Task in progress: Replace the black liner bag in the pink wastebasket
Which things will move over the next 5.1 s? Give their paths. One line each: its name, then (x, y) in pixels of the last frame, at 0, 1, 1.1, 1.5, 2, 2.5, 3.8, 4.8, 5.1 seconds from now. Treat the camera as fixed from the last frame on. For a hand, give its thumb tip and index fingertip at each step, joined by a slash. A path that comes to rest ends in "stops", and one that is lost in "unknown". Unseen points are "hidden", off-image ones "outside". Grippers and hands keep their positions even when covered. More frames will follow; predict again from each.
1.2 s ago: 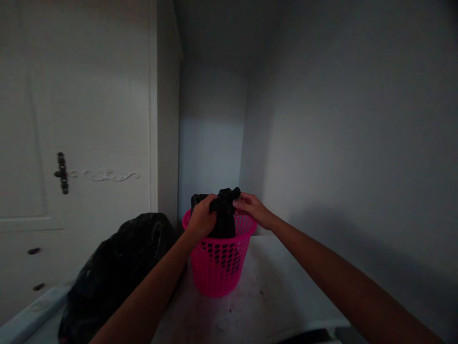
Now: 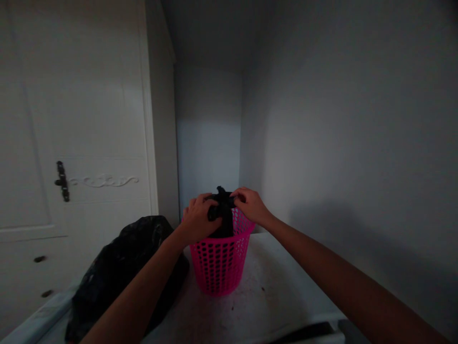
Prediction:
small black liner bag: (220, 220) (222, 221) (222, 221) (219, 223) (217, 221) (215, 219) (215, 239) (220, 238) (220, 238)
left hand: (214, 216)/(216, 204) (208, 212)/(214, 208) (205, 214)/(215, 208) (202, 212)/(214, 209) (210, 209)/(213, 207) (201, 211)/(196, 215) (171, 260)/(168, 234) (179, 240)/(181, 230) (173, 242)/(174, 234)
right hand: (236, 201)/(229, 199) (232, 204)/(229, 204) (233, 203)/(231, 203) (225, 209)/(225, 211) (232, 199)/(229, 200) (237, 203)/(235, 208) (286, 243)/(274, 232) (268, 220)/(263, 217) (261, 226)/(258, 218)

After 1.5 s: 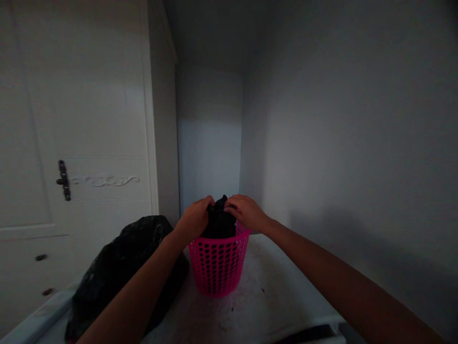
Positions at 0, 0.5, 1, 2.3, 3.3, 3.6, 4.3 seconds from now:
small black liner bag: (219, 224) (217, 222) (216, 220) (215, 240) (220, 239) (220, 239) (212, 235)
left hand: (203, 212)/(215, 209) (211, 209)/(213, 207) (202, 211)/(196, 216) (172, 260)/(168, 234) (180, 241)/(182, 231) (173, 242)/(175, 234) (177, 221)/(179, 219)
right hand: (225, 210)/(226, 212) (232, 200)/(229, 200) (238, 204)/(236, 209) (287, 244)/(275, 233) (268, 221)/(264, 218) (262, 227)/(258, 219) (248, 213)/(241, 206)

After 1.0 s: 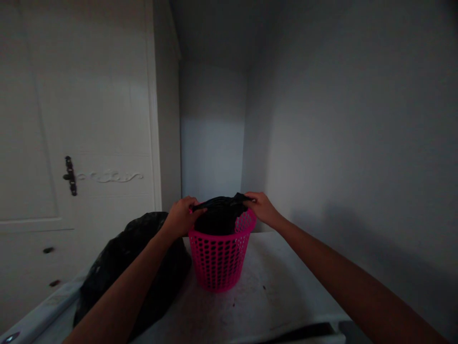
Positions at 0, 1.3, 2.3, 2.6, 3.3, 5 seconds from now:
small black liner bag: (218, 218) (218, 237) (223, 236) (222, 236) (214, 233) (216, 232)
left hand: (205, 209)/(199, 213) (176, 255)/(172, 231) (183, 237)/(185, 228) (177, 238)/(178, 231) (180, 217)/(182, 216) (190, 222)/(194, 223)
right hand: (240, 203)/(238, 207) (289, 243)/(277, 232) (271, 220)/(266, 217) (264, 226)/(260, 217) (250, 212)/(243, 204) unknown

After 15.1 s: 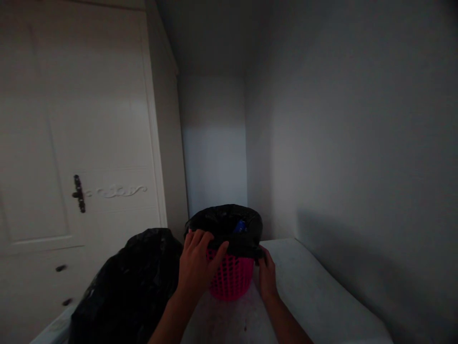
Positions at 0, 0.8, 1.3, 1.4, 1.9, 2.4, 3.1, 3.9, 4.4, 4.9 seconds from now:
small black liner bag: (225, 235) (232, 231) (236, 228) (237, 228) (230, 230) (233, 228) (233, 234) (232, 230) (230, 227) (228, 217)
left hand: (225, 243)/(216, 243) (215, 222)/(211, 242) (214, 208)/(217, 222) (209, 212)/(215, 220) (222, 240)/(220, 232) (214, 245)/(204, 221) (199, 223)/(199, 218) (212, 210)/(211, 210) (206, 212)/(203, 218) (196, 193)/(199, 193)
right hand: (257, 252)/(255, 245) (273, 225)/(270, 214) (216, 249)/(221, 239) (219, 237)/(218, 240) (227, 236)/(221, 223) (273, 231)/(271, 222) (268, 222)/(265, 220) (258, 204)/(255, 196) (256, 197)/(250, 190) (254, 188)/(247, 182)

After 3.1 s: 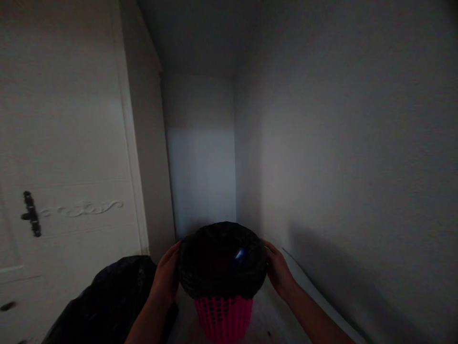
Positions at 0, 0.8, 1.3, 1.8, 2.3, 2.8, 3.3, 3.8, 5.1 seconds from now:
small black liner bag: (223, 261) (221, 256) (220, 253) (217, 242) (214, 242) (210, 236) (218, 240) stops
left hand: (184, 252)/(184, 243) (199, 234)/(198, 232) (193, 236)/(190, 242) (180, 216)/(185, 213) (184, 261)/(180, 224) (176, 217)/(183, 215) (205, 245)/(199, 218) (198, 219)/(200, 216) (221, 239)/(224, 238)
right hand: (259, 246)/(256, 241) (249, 224)/(246, 215) (246, 217)/(240, 208) (245, 207)/(237, 201) (250, 226)/(250, 220) (215, 250)/(221, 199) (192, 235)/(183, 223) (253, 209)/(253, 212) (223, 206)/(224, 208)

